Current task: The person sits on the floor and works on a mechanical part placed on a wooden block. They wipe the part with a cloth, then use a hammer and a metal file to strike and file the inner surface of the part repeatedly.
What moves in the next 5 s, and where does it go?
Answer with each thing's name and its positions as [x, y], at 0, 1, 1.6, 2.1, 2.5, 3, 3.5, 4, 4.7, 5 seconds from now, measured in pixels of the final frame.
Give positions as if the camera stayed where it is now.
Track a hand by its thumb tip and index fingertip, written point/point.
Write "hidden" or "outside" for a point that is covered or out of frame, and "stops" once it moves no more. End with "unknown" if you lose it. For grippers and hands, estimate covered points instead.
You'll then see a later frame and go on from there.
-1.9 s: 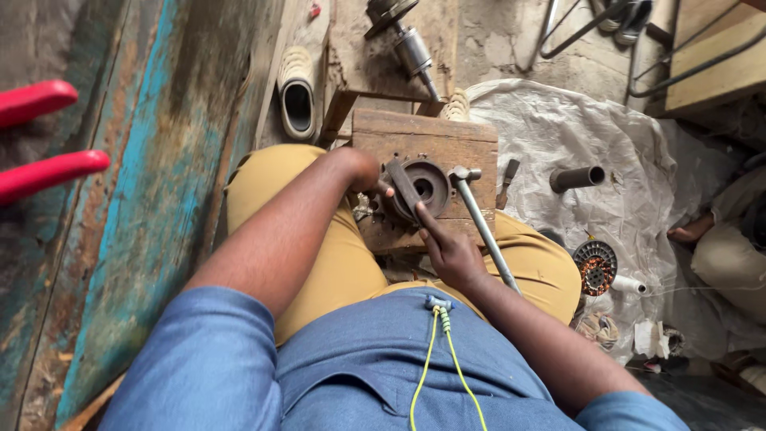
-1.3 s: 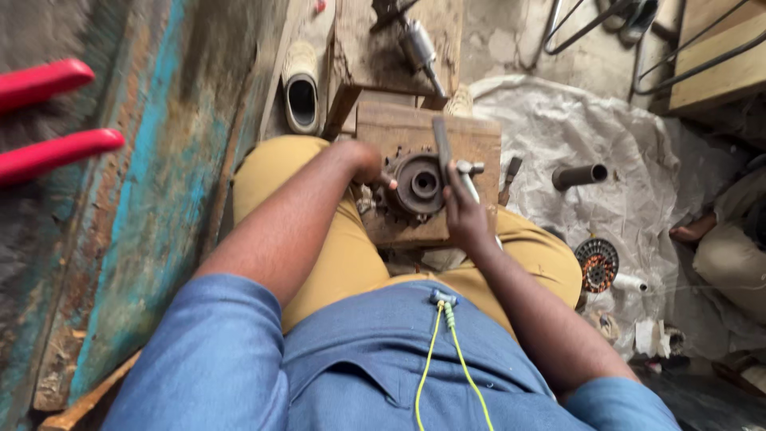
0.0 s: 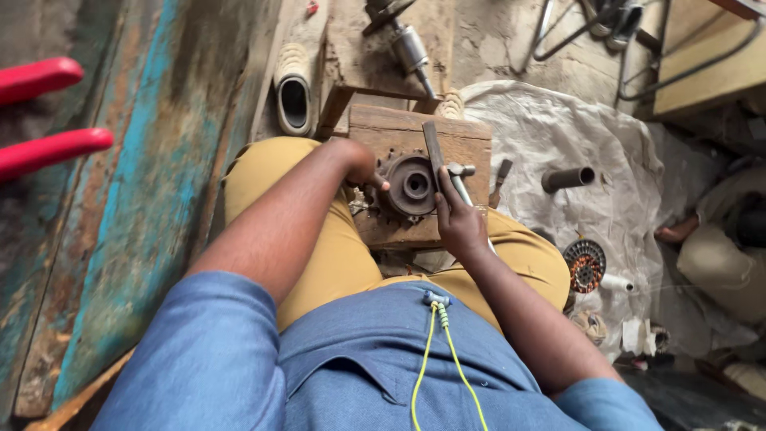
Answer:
flat metal file: [436, 162] [463, 201] [448, 209] [414, 190] [411, 193] [431, 160] [406, 192] [420, 177] [423, 182] [425, 184]
left hand: [387, 196]/[363, 190] [416, 172]/[422, 151] [399, 184]/[379, 183] [392, 199]/[375, 189] [394, 201]/[371, 192] [394, 197]/[370, 188] [393, 199]/[365, 187] [391, 198]/[365, 198] stops
right hand: [432, 214]/[436, 183] [468, 233]/[470, 209] [457, 247]/[456, 220] [431, 223]/[429, 197] [431, 219]/[427, 194] [436, 207]/[436, 181] [429, 217]/[426, 190] [427, 219]/[427, 194] [435, 220]/[435, 193] [435, 221]/[434, 196]

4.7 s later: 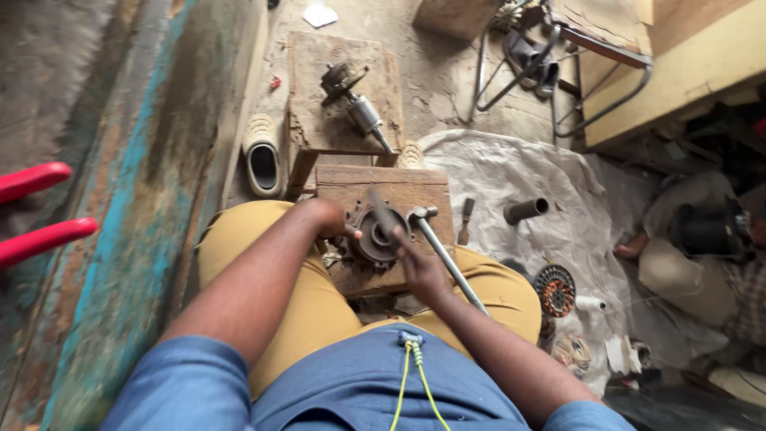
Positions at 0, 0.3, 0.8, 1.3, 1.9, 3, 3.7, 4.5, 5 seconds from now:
flat metal file: [385, 221] [386, 223] [399, 223] [379, 233] [401, 208] [377, 230] [376, 227] [386, 220] [403, 199]
round finned metal motor end cover: [378, 235] [381, 234] [381, 240] [388, 228] [389, 231] [378, 235] [383, 229] [394, 228] [390, 231]
left hand: [362, 237]/[334, 242] [363, 238]/[338, 243] [363, 242]/[337, 233] [364, 237]/[337, 226] [370, 235]/[341, 219] [358, 239]/[331, 224] [364, 238]/[350, 224] stops

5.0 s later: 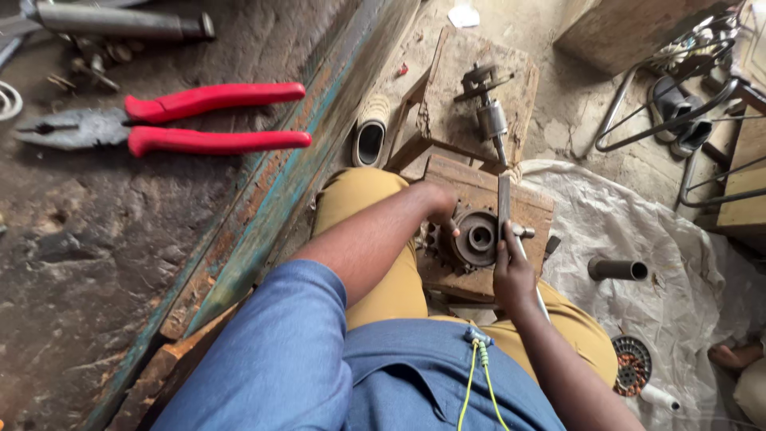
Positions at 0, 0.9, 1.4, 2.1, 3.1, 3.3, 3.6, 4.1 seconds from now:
flat metal file: [504, 212] [472, 242] [511, 239] [476, 252] [496, 229] [469, 240] [490, 227] [458, 234]
left hand: [457, 242]/[440, 221] [458, 244]/[444, 224] [459, 232]/[435, 217] [455, 224]/[446, 211] [450, 230]/[433, 215] [450, 228]/[435, 213] [447, 229]/[428, 211] [444, 228]/[428, 213]
right hand: [493, 258]/[499, 232] [485, 270]/[489, 244] [507, 279]/[514, 259] [479, 292]/[485, 267] [488, 264]/[496, 241] [482, 267]/[485, 243] [482, 263]/[490, 239] [470, 261]/[473, 237]

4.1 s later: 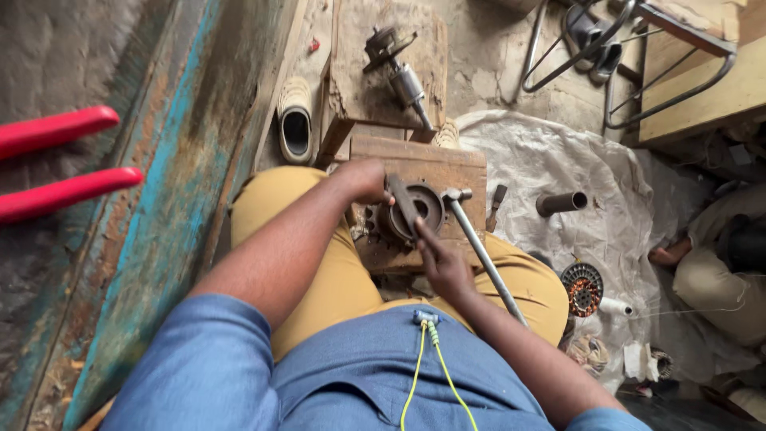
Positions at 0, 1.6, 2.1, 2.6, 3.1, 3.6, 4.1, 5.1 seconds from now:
flat metal file: [406, 207] [438, 191] [725, 114] [439, 215] [441, 224] [451, 232] [451, 227] [450, 218]
left hand: [391, 205]/[373, 192] [379, 205]/[380, 194] [384, 172]/[385, 166] [401, 202]/[378, 184] [398, 201]/[388, 173] [401, 197]/[407, 182] [420, 248]/[405, 175] [407, 246]/[410, 167]
right hand: [424, 232]/[422, 206] [444, 222]/[447, 200] [654, 127]/[675, 105] [453, 254]/[456, 226] [455, 261]/[457, 235] [457, 265]/[465, 238] [452, 264]/[460, 239] [455, 255]/[463, 230]

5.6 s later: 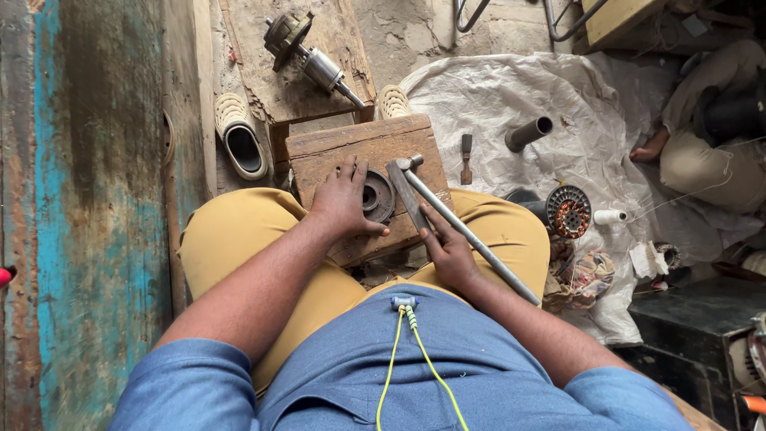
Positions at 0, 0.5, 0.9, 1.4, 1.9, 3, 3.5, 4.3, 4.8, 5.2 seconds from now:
flat metal file: [408, 199] [395, 191] [398, 191] [410, 155] [407, 190] [378, 163] [376, 152] [394, 185] [396, 186] [377, 145]
right hand: [421, 235]/[421, 208] [407, 224]/[408, 193] [407, 223]/[409, 194] [420, 193]/[424, 163] [423, 224]/[423, 196] [398, 207]/[391, 174] [393, 193]/[391, 160] [402, 218]/[405, 185] [405, 222]/[409, 191] [390, 183]/[393, 156]

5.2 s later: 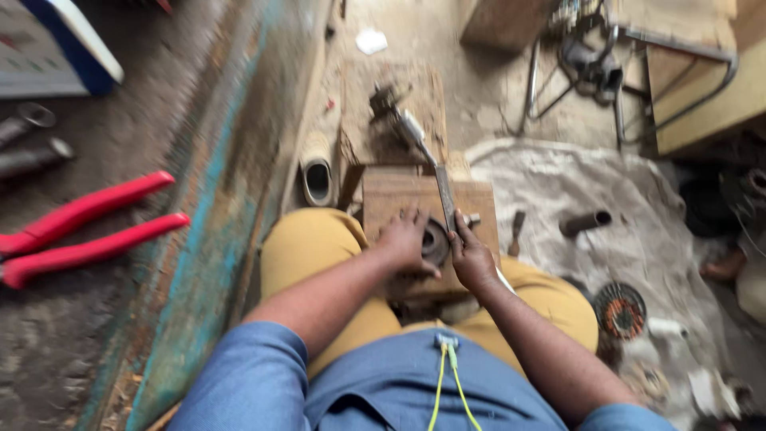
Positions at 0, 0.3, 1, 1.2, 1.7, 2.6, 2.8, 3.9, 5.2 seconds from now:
flat metal file: [445, 200] [453, 220] [481, 248] [479, 249] [473, 254] [459, 235] [446, 200] [467, 257] [454, 199]
left hand: [437, 280]/[425, 207] [436, 280]/[423, 206] [432, 282]/[436, 209] [424, 282]/[440, 206] [419, 285]/[427, 206] [419, 281]/[430, 209] [420, 281]/[429, 207] [417, 282]/[429, 208] [425, 288]/[431, 205]
right hand: [451, 237]/[458, 213] [455, 256]/[466, 230] [486, 282]/[492, 258] [485, 288]/[492, 264] [481, 290]/[487, 264] [465, 271]/[471, 241] [455, 239]/[460, 213] [483, 300]/[484, 272] [459, 233]/[464, 209]

